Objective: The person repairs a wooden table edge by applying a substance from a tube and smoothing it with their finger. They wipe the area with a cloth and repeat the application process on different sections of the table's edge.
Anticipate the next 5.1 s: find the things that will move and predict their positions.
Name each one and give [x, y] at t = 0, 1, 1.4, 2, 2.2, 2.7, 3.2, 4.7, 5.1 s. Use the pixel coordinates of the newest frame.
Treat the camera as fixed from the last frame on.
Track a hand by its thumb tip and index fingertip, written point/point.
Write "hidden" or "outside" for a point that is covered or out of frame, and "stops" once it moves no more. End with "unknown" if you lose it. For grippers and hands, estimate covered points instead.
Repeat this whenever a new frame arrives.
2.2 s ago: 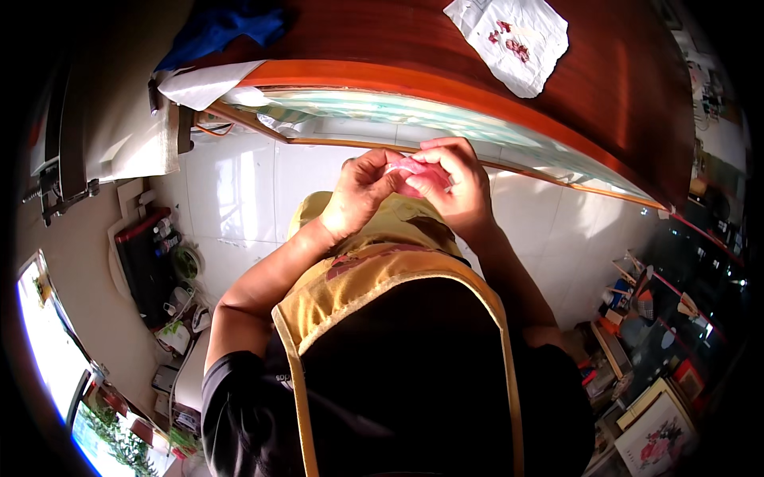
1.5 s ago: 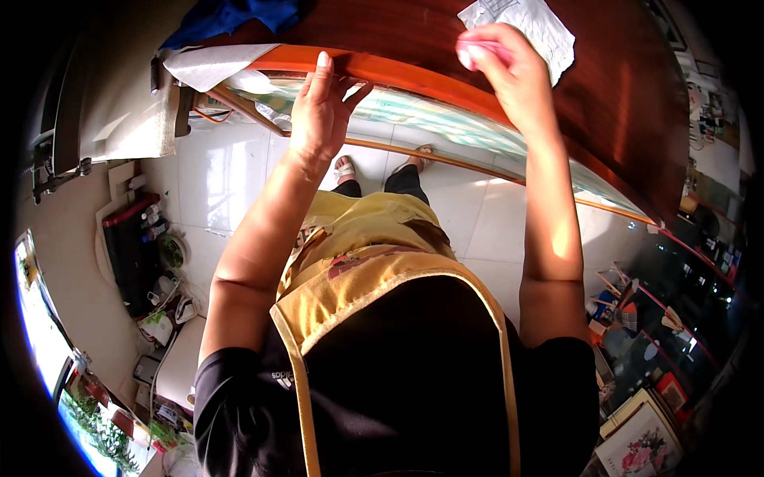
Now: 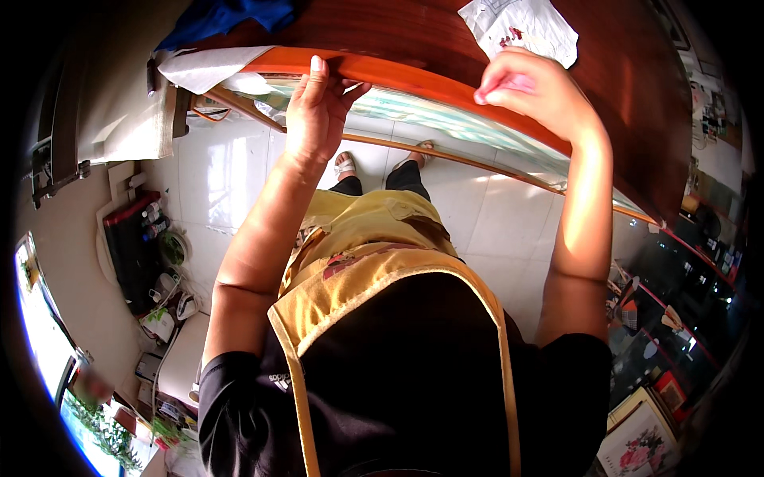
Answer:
small pink cloth: [504, 86] [429, 122] [418, 100] [441, 157] [449, 146] hidden hidden hidden [489, 110]
left hand: [315, 59]/[338, 58] [354, 97]/[366, 98] [335, 64]/[343, 70] [328, 78]/[353, 84] [336, 95]/[355, 102] [348, 96]/[360, 93] [326, 73]/[341, 79] stops
right hand: [488, 94]/[489, 91] [416, 114]/[425, 112] [400, 90]/[421, 94] [434, 148]/[446, 137] [453, 138]/[452, 133] [438, 144]/[454, 91] [413, 139]/[412, 82] [434, 119]/[424, 111] [480, 107]/[485, 97]

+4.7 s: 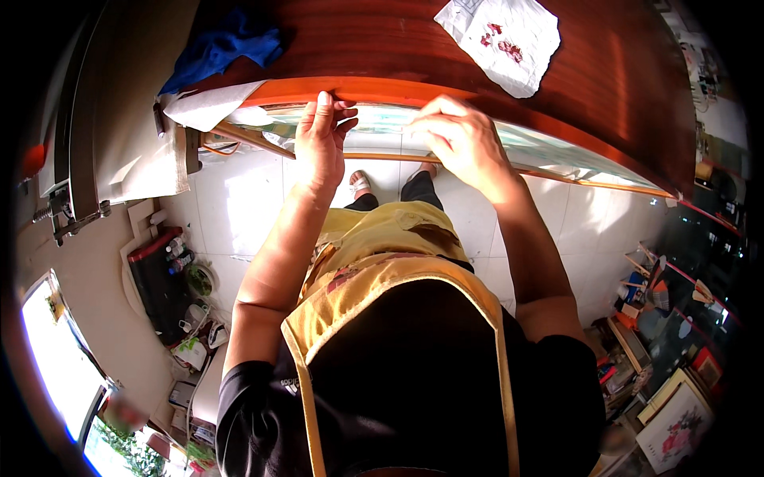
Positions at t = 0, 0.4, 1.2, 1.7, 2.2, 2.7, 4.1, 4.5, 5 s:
small pink cloth: hidden [478, 109] [420, 112] [539, 115] [499, 73] [500, 91] [381, 22] stops
blue cloth: [222, 52] [222, 52] [222, 52] [222, 52] [222, 52] [222, 52] [222, 52] [185, 43] [272, 209]
left hand: [319, 97]/[335, 102] [319, 96]/[336, 105] [320, 97]/[335, 103] [319, 98]/[338, 104] [358, 139]/[362, 146] [380, 141]/[376, 83] [308, 202]/[320, 203] [204, 229]/[224, 190] [227, 220]/[270, 183]
right hand: [425, 126]/[414, 120] [468, 107]/[470, 97] [406, 104]/[422, 105] [538, 105]/[544, 105] [509, 63]/[511, 50] [513, 84]/[515, 70] [262, 55]/[240, 27] [112, 43]/[122, 24] [292, 233]/[257, 201]

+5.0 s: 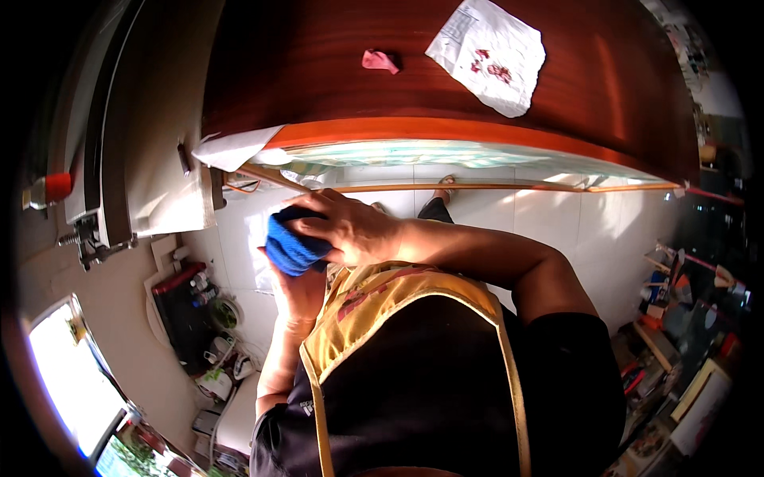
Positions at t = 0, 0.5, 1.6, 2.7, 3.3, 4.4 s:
blue cloth: [296, 240] [517, 168] [358, 95] [417, 58] [336, 156] [387, 154]
left hand: [256, 249]/[293, 217] [269, 168]/[309, 151] [282, 136]/[304, 128] [284, 137]/[305, 126] [282, 138]/[303, 142] [280, 136]/[301, 126]
right hand: [316, 259]/[284, 231] [506, 170]/[528, 142] [371, 109]/[331, 112] [445, 66]/[409, 35] [350, 187]/[332, 142] [409, 171]/[379, 146]

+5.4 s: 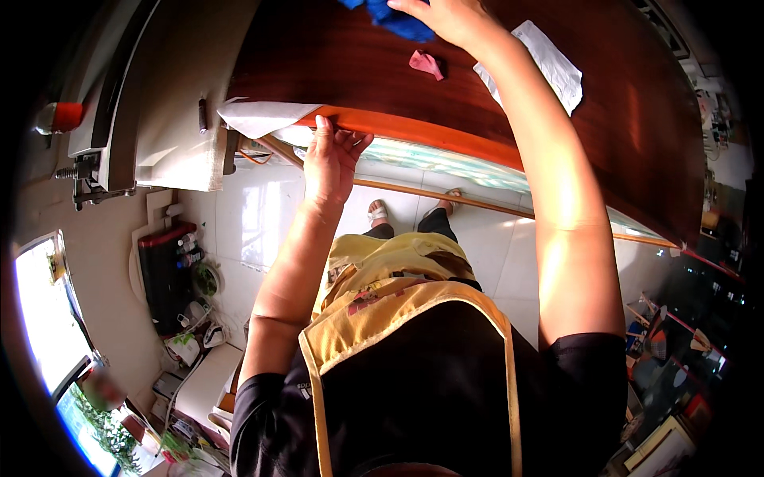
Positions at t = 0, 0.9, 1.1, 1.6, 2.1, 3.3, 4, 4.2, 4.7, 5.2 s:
blue cloth: [394, 14] [386, 16] [386, 16] [386, 16] [386, 16] [386, 16] [386, 16] [386, 16] [386, 16] [340, 13]
small white applicator with red-stained tip: [550, 68] [550, 68] [550, 81] [438, 64] [393, 86] [386, 89] [548, 76] [545, 81] hidden hidden
left hand: [317, 119]/[342, 115] [313, 124]/[338, 116] [308, 125]/[339, 117] [344, 125]/[365, 122] [346, 122]/[367, 127] [347, 122]/[369, 126] [341, 129]/[362, 121] [341, 128]/[364, 120] [347, 127]/[368, 126] [352, 129]/[372, 125]
right hand: [400, 5]/outside [548, 93]/[544, 83] [548, 97]/[549, 91] [450, 94]/[449, 79] [407, 105]/[408, 96] [398, 103]/[402, 95] [556, 85]/[556, 79] [547, 82]/[554, 75] [389, 27]/[385, 2] outside

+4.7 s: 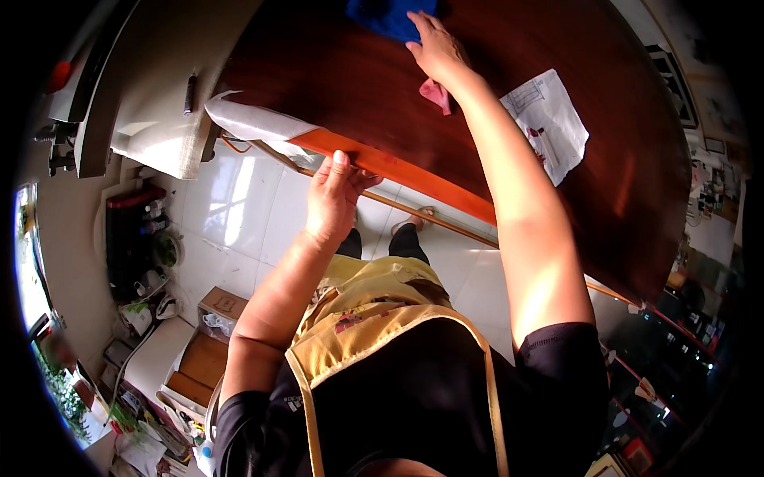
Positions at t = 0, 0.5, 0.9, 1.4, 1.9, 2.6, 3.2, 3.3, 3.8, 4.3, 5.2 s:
blue cloth: [388, 16] [372, 22] [628, 189] [393, 128] [550, 241] [521, 194] [549, 174] [522, 127] [382, 10] stops
left hand: [339, 152]/[360, 153] [343, 154]/[364, 151] [347, 143]/[364, 152] [348, 144]/[364, 152] [345, 145]/[359, 155] [340, 143]/[353, 154] [331, 141]/[350, 148] [331, 141]/[350, 146] [324, 145]/[358, 150] [340, 157]/[373, 177] [333, 164]/[351, 167]
right hand: [408, 41]/[412, 13] outside [702, 184]/[686, 89] [415, 144]/[375, 137] [555, 244]/[533, 229] [500, 228]/[490, 215] [618, 175]/[609, 141] [641, 73]/[606, 54] [515, 164]/[498, 150] [517, 258]/[509, 252] [560, 253]/[558, 249]

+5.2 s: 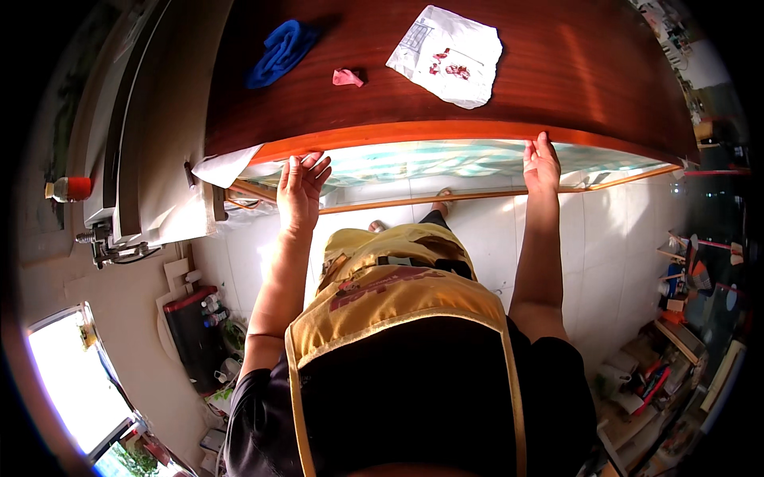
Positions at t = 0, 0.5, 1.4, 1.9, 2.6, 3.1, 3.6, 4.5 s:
left hand: [289, 161]/[305, 157] [283, 149]/[298, 151] [282, 173]/[294, 173] [340, 203]/[349, 206] [393, 237]/[389, 234] [413, 232]/[409, 228] [385, 269]/[390, 262] [350, 335]/[346, 328]
right hand: [542, 135]/[540, 134] [539, 128]/[537, 128] [511, 143]/[510, 143] [489, 172]/[488, 168] [478, 300]/[481, 294] [463, 390]/[464, 386] [458, 437]/[460, 435] [504, 421]/[505, 417]

